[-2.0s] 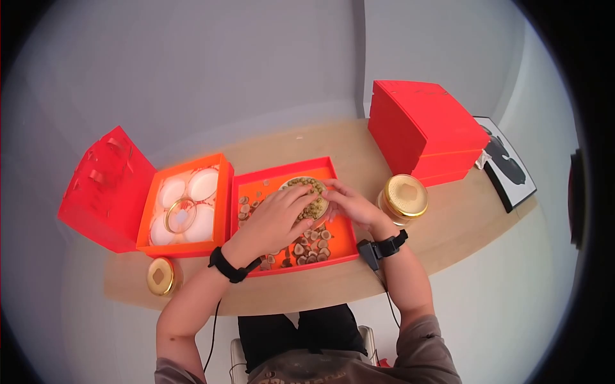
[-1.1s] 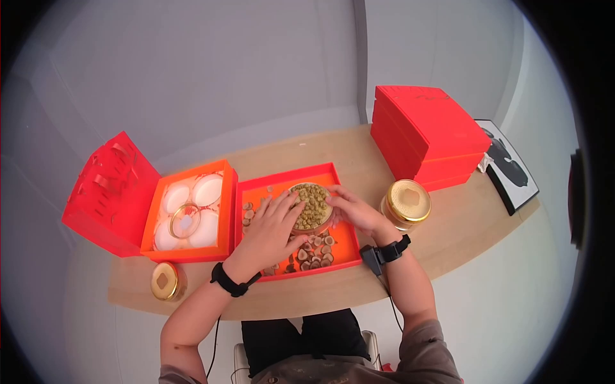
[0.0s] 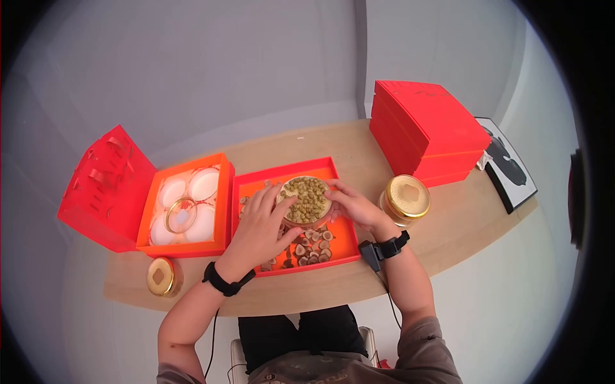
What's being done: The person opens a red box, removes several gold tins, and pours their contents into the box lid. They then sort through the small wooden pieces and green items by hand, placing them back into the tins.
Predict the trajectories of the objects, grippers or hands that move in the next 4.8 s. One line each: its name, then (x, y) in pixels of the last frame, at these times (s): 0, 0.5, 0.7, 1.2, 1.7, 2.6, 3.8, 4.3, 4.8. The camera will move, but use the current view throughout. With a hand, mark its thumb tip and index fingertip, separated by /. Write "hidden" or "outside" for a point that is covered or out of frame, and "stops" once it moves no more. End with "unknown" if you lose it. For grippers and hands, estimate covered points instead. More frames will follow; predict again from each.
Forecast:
left hand: (298, 229)/(292, 200) (295, 230)/(290, 208) (296, 229)/(291, 206) (301, 231)/(296, 204) (308, 230)/(303, 198) (311, 232)/(303, 200) (310, 226)/(299, 196) (310, 229)/(301, 200) (265, 211)/(256, 195)

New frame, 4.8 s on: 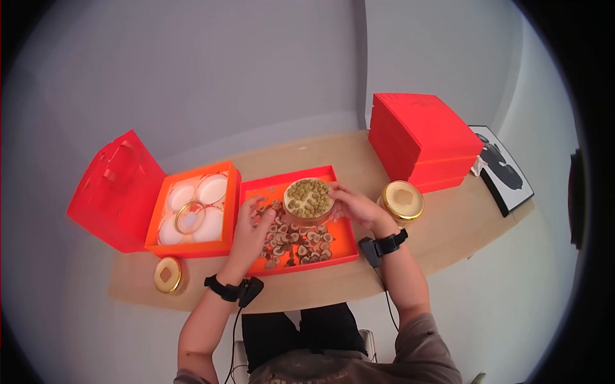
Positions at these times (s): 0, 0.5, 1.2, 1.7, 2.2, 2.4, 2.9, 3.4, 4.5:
round clear tin with green items: (309, 200) (304, 220) (271, 236) (246, 227) (247, 231) (247, 232) (251, 233) (271, 232) (253, 231)
left hand: (271, 212)/(262, 198) (252, 246)/(264, 239) (241, 237)/(263, 226) (215, 230)/(233, 219) (214, 234)/(232, 223) (214, 234)/(232, 223) (217, 235)/(237, 224) (241, 230)/(260, 221) (224, 234)/(243, 223)
right hand: (330, 191)/(323, 189) (332, 213)/(323, 207) (330, 227)/(326, 215) (324, 253)/(305, 235) (302, 257)/(288, 253) (295, 261)/(287, 262) (301, 254)/(299, 253) (289, 223)/(284, 214) (313, 236)/(306, 235)

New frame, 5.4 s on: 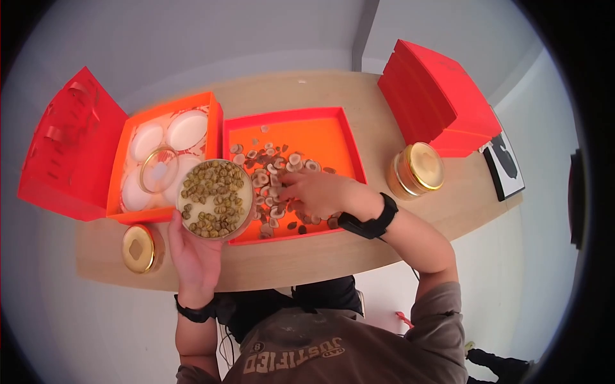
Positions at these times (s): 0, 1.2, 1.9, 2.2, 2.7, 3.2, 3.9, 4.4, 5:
round clear tin with green items: (215, 199) hidden (246, 213) (257, 216) (260, 208) (291, 208) (336, 174) (333, 160) (338, 152)
right hand: (295, 199)/(283, 190) (281, 155)/(276, 146) (265, 197)/(260, 190) (260, 225)/(253, 214) (360, 184)/(354, 176) (327, 192)/(325, 182) (371, 166)/(351, 159) (367, 156)/(353, 147) (371, 153)/(357, 145)

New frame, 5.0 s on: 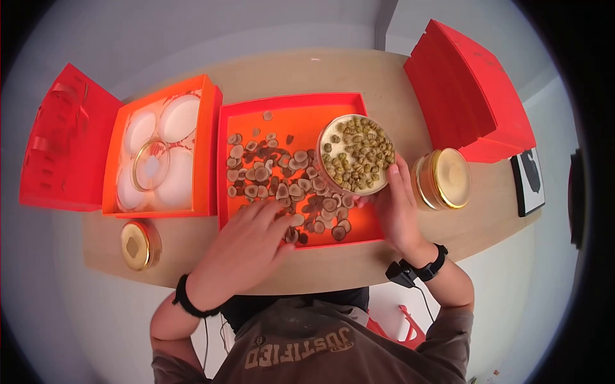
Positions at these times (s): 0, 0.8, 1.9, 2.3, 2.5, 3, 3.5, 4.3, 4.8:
left hand: (287, 245)/(288, 219) (259, 248)/(260, 230) (281, 245)/(276, 217) (275, 247)/(268, 220) (287, 255)/(284, 226) (289, 258)/(286, 230) (289, 260)/(286, 231) (290, 260)/(289, 232) (316, 261)/(318, 226)

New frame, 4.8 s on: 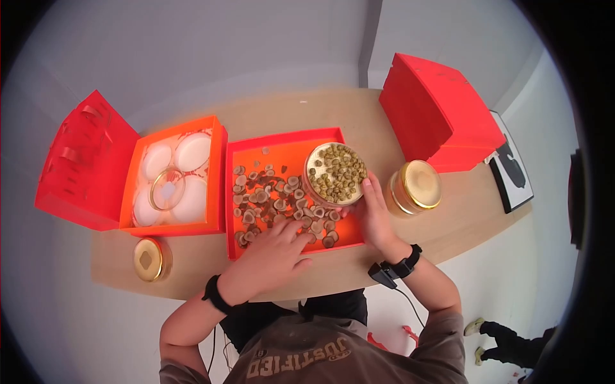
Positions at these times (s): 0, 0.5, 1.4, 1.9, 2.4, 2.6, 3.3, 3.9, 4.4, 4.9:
round clear tin with green items: (335, 175) (334, 173) (335, 170) (335, 174) (332, 176) (331, 177) (329, 176) (329, 177) (286, 203) (284, 206)
clear gold-rimmed lid: (167, 189) (167, 189) (167, 189) (167, 189) (167, 189) (167, 189) (167, 187) (142, 167) (272, 198) (278, 202)
left hand: (308, 262)/(308, 233) (316, 256)/(305, 235) (290, 214)/(293, 191) (202, 232)/(199, 218) (155, 269)/(140, 253) (158, 266)/(142, 251) (173, 216)/(170, 197) (145, 187)/(141, 184) (226, 198)/(239, 192) (241, 196)/(251, 196)
right hand: (367, 178)/(355, 168) (363, 178)/(354, 169) (364, 176)/(352, 168) (365, 178)/(348, 177) (365, 177)/(348, 176) (365, 177)/(346, 179) (361, 179)/(350, 171) (359, 178)/(349, 170) (322, 197)/(313, 184) (322, 201)/(309, 191)

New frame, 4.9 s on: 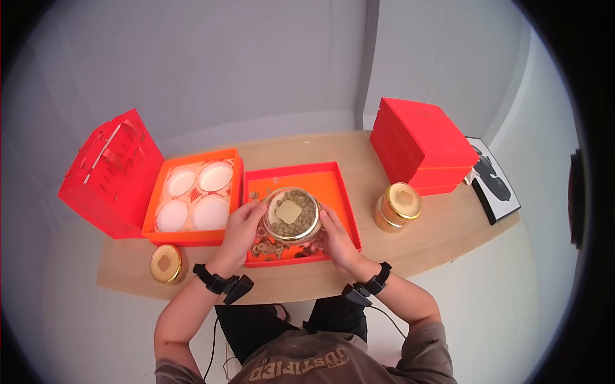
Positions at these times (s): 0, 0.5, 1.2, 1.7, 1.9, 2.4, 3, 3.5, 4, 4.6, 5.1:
round clear tin with green items: (293, 217) (285, 219) (285, 223) (285, 221) (287, 219) (277, 222) (275, 222) (277, 222) (279, 218) (287, 223) (212, 169)
clear gold-rimmed lid: (289, 212) (283, 216) (285, 220) (285, 219) (287, 214) (278, 218) (276, 220) (279, 219) (278, 211) (287, 220) (212, 163)
left hand: (262, 205)/(268, 207) (264, 208)/(265, 205) (278, 214)/(270, 202) (279, 214)/(271, 201) (260, 206)/(272, 201) (245, 215)/(279, 201) (243, 217)/(274, 201) (244, 215)/(277, 199) (247, 207)/(277, 197) (265, 213)/(279, 210) (198, 164)/(208, 166)
right hand: (322, 211)/(312, 207) (316, 214)/(307, 208) (309, 218)/(303, 208) (305, 212)/(301, 205) (308, 205)/(299, 204) (283, 226)/(291, 188) (276, 252)/(274, 196) (278, 251)/(276, 201) (291, 200)/(294, 203) (304, 198)/(292, 207) (333, 211)/(329, 207)

